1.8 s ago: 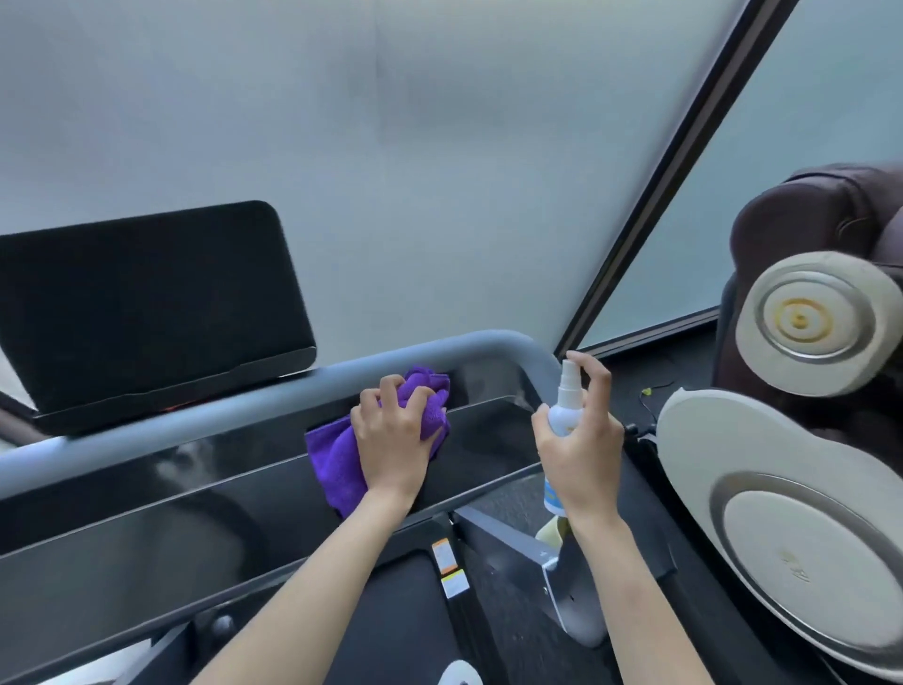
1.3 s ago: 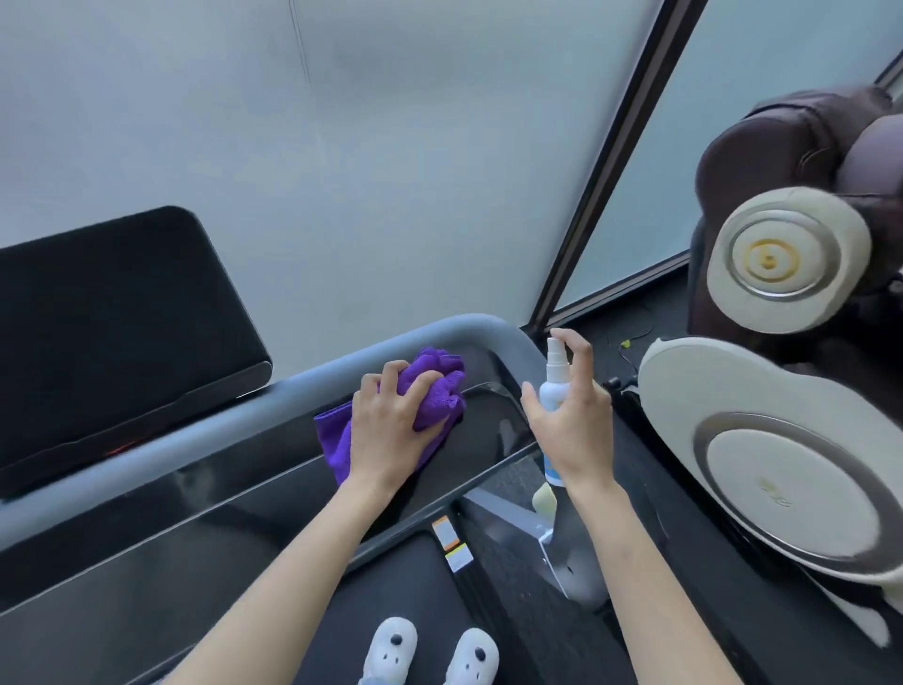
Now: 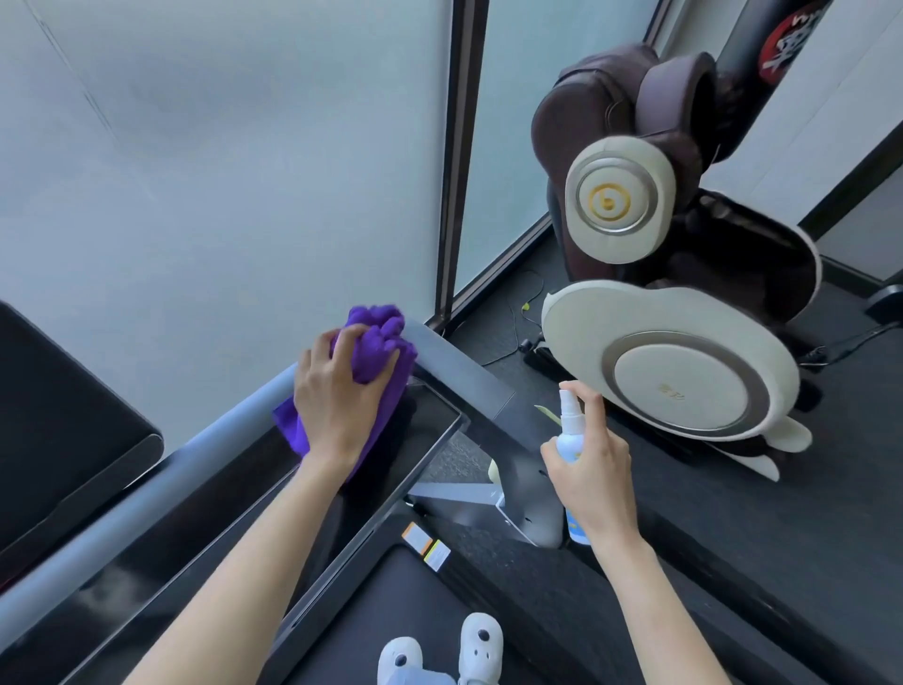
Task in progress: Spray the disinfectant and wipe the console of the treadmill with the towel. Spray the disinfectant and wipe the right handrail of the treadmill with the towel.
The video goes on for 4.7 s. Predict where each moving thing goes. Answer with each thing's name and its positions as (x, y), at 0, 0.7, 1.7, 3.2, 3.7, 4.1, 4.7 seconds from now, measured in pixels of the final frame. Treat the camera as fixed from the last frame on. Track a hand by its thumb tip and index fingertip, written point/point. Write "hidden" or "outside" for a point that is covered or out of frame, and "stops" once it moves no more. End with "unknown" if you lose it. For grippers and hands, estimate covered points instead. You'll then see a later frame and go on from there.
purple towel: (356, 384) (387, 356) (527, 471) (551, 564) (599, 573) (642, 576) (704, 618)
small white and blue spray bottle: (573, 462) (576, 422) (640, 472) (784, 554) (857, 589) outside outside
left hand: (390, 348)/(361, 334) (429, 335)/(401, 317) (581, 485)/(564, 447) (567, 491)/(537, 487) (618, 492)/(592, 501) (673, 508)/(629, 495) (740, 547)/(710, 543)
right hand: (553, 445)/(560, 392) (552, 403)/(567, 347) (619, 440)/(648, 387) (754, 537)/(761, 488) (835, 571)/(843, 521) outside outside

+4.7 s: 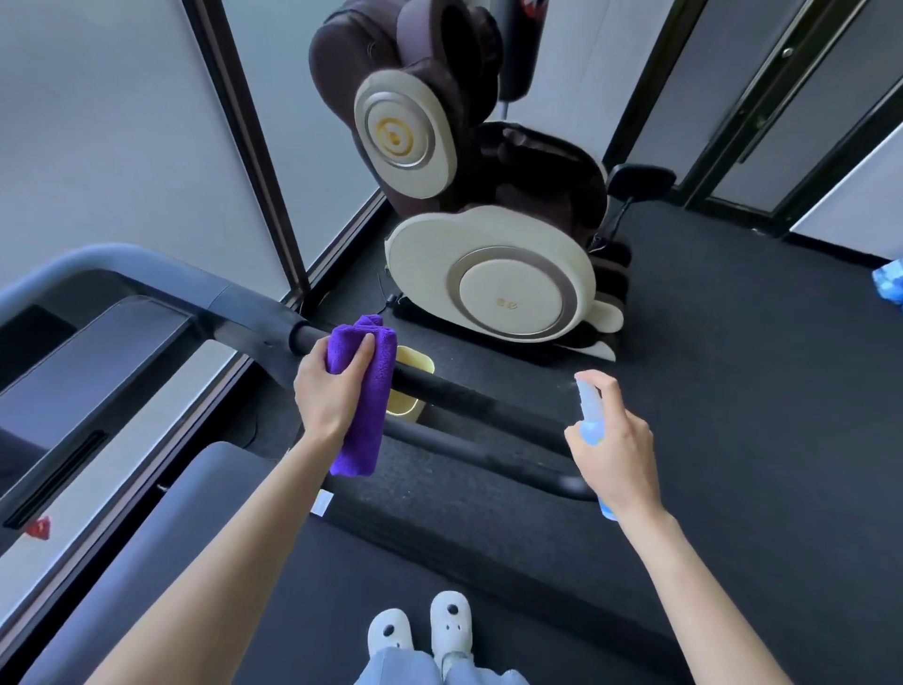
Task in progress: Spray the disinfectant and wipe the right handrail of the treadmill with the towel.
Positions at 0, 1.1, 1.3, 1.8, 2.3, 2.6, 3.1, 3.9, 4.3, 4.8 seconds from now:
purple towel: (360, 395) (472, 508) (477, 525) (451, 508) (332, 352) (332, 345) (444, 396) (326, 349) (438, 397) (562, 454)
small white and blue spray bottle: (597, 442) (707, 556) (688, 555) (685, 522) (570, 385) (565, 367) (630, 374) (587, 342) (594, 358) (636, 369)
left hand: (370, 332)/(361, 341) (475, 445)/(440, 446) (481, 460)/(447, 461) (450, 448)/(416, 443) (358, 310)/(326, 301) (376, 315)/(347, 307) (484, 361)/(445, 357) (365, 319)/(333, 313) (475, 358)/(445, 358) (603, 418)/(580, 416)
right hand: (583, 431)/(580, 379) (679, 538)/(689, 496) (669, 538)/(670, 497) (660, 503)/(677, 464) (551, 374)/(553, 326) (547, 356)/(548, 310) (600, 366)/(605, 325) (559, 337)/(563, 295) (567, 353)/(564, 312) (606, 365)/(610, 323)

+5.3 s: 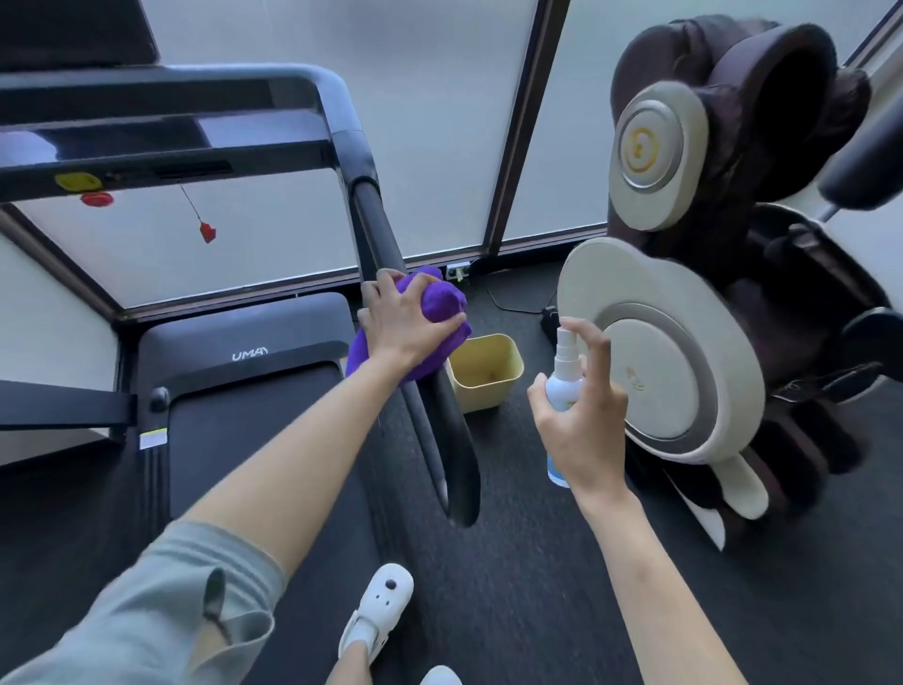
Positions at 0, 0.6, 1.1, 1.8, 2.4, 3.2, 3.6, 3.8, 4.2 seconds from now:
purple towel: (409, 325) (346, 273) (367, 241) (405, 362) (376, 288) (446, 481) (433, 471) (398, 546) (403, 556)
small white and blue spray bottle: (564, 404) (460, 283) (458, 251) (490, 319) (473, 306) (544, 472) (543, 528) (541, 586) (536, 572)
left hand: (465, 311)/(435, 287) (328, 207)/(331, 237) (366, 191)/(388, 218) (422, 309)/(436, 333) (396, 239)/(386, 260) (478, 445)/(432, 438) (452, 424)/(423, 412) (401, 489)/(391, 484) (393, 504)/(393, 500)
right hand: (543, 376)/(565, 327) (444, 266)/(454, 212) (448, 240)/(457, 185) (473, 298)/(489, 246) (458, 288)/(467, 239) (524, 444)/(542, 400) (520, 497)/(543, 456) (516, 554)/(537, 515) (516, 545)/(528, 507)

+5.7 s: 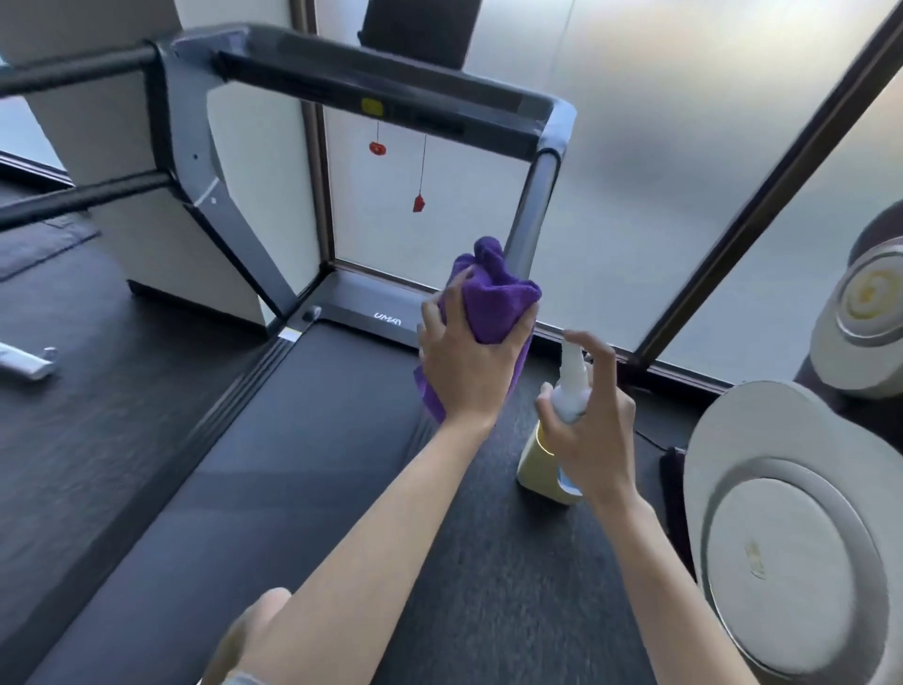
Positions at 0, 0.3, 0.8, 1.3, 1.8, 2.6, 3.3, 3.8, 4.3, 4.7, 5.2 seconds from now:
purple towel: (483, 322) (466, 432) (453, 414) (458, 372) (462, 373) (484, 364) (532, 440) (550, 427) (561, 402) (575, 387) (480, 370)
small white and blue spray bottle: (571, 415) (607, 431) (590, 413) (589, 410) (585, 401) (532, 358) (549, 337) (560, 318) (558, 293) (556, 285) (558, 293)
left hand: (538, 305)/(477, 274) (499, 417)/(453, 390) (464, 373)/(456, 377) (488, 329)/(463, 321) (504, 345)/(474, 334) (510, 330)/(482, 327) (508, 413)/(492, 429) (537, 395)/(499, 427) (544, 383)/(523, 406) (559, 359)/(536, 385) (492, 356)/(474, 333)
right hand: (547, 387)/(566, 336) (578, 404)/(605, 355) (560, 386)/(588, 339) (559, 384)/(589, 335) (556, 384)/(575, 333) (511, 357)/(497, 320) (531, 339)/(526, 316) (542, 322)/(537, 293) (546, 295)/(535, 268) (543, 284)/(535, 258) (543, 296)/(534, 267)

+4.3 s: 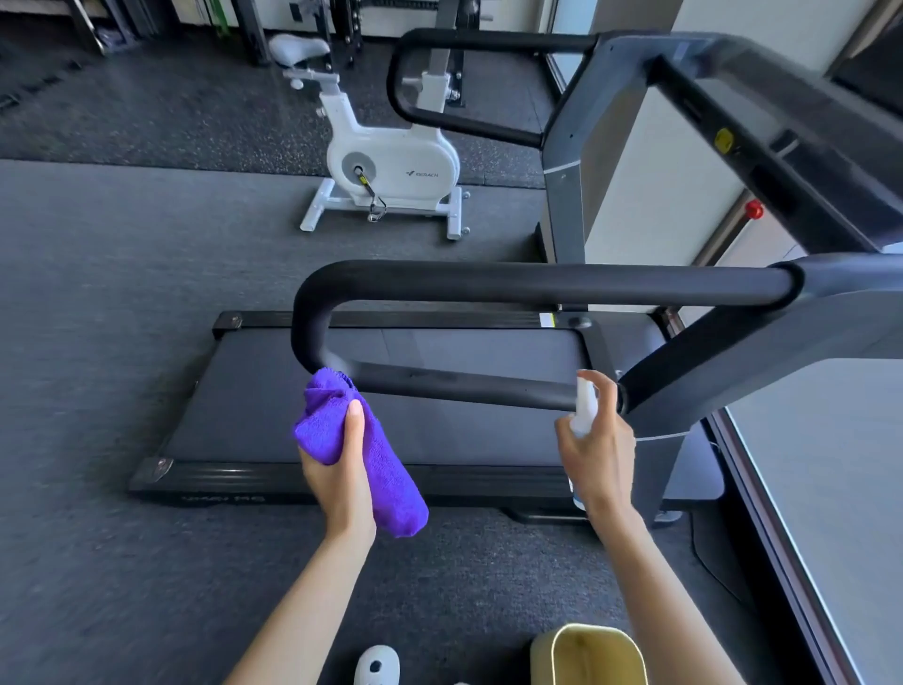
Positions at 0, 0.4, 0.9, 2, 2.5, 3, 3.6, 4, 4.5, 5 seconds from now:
purple towel: (363, 452) (373, 454) (369, 352) (433, 384) (488, 381) (554, 397) (346, 381) (319, 357) (343, 379) (297, 326)
small white and blue spray bottle: (583, 436) (608, 435) (582, 436) (618, 433) (658, 443) (668, 459) (526, 407) (512, 412) (532, 427) (497, 409)
left hand: (350, 404)/(335, 401) (375, 402)/(355, 402) (411, 372)/(413, 334) (501, 384)/(462, 365) (544, 397)/(510, 368) (603, 421)/(584, 384) (384, 404)/(386, 364) (341, 365)/(358, 347) (413, 368)/(371, 367) (297, 308)/(279, 292)
right hand: (569, 421)/(581, 377) (594, 416)/(612, 377) (565, 419)/(579, 374) (601, 415)/(621, 373) (637, 419)/(662, 379) (646, 437)/(673, 393) (506, 387)/(516, 343) (493, 393)/(501, 349) (513, 409)/(522, 363) (477, 392)/(481, 345)

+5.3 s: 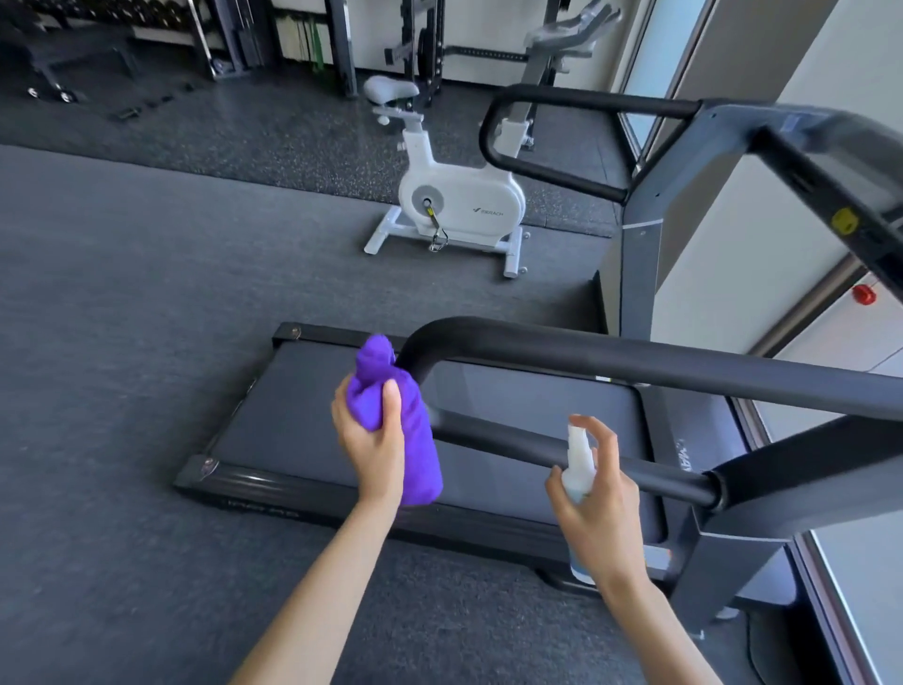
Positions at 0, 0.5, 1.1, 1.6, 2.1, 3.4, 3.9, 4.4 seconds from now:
purple towel: (395, 419) (474, 454) (444, 445) (622, 505) (666, 503) (771, 555) outside outside
small white and blue spray bottle: (580, 497) (561, 498) (681, 529) (736, 526) (838, 608) outside outside outside
left hand: (390, 382)/(373, 374) (429, 406)/(427, 425) (422, 406)/(401, 430) (603, 451)/(576, 463) (650, 452)/(617, 478) (837, 515)/(743, 476) outside outside
right hand: (556, 473)/(567, 425) (541, 473)/(552, 424) (647, 502)/(666, 455) (705, 498)/(725, 452) (783, 568)/(826, 526) outside outside outside

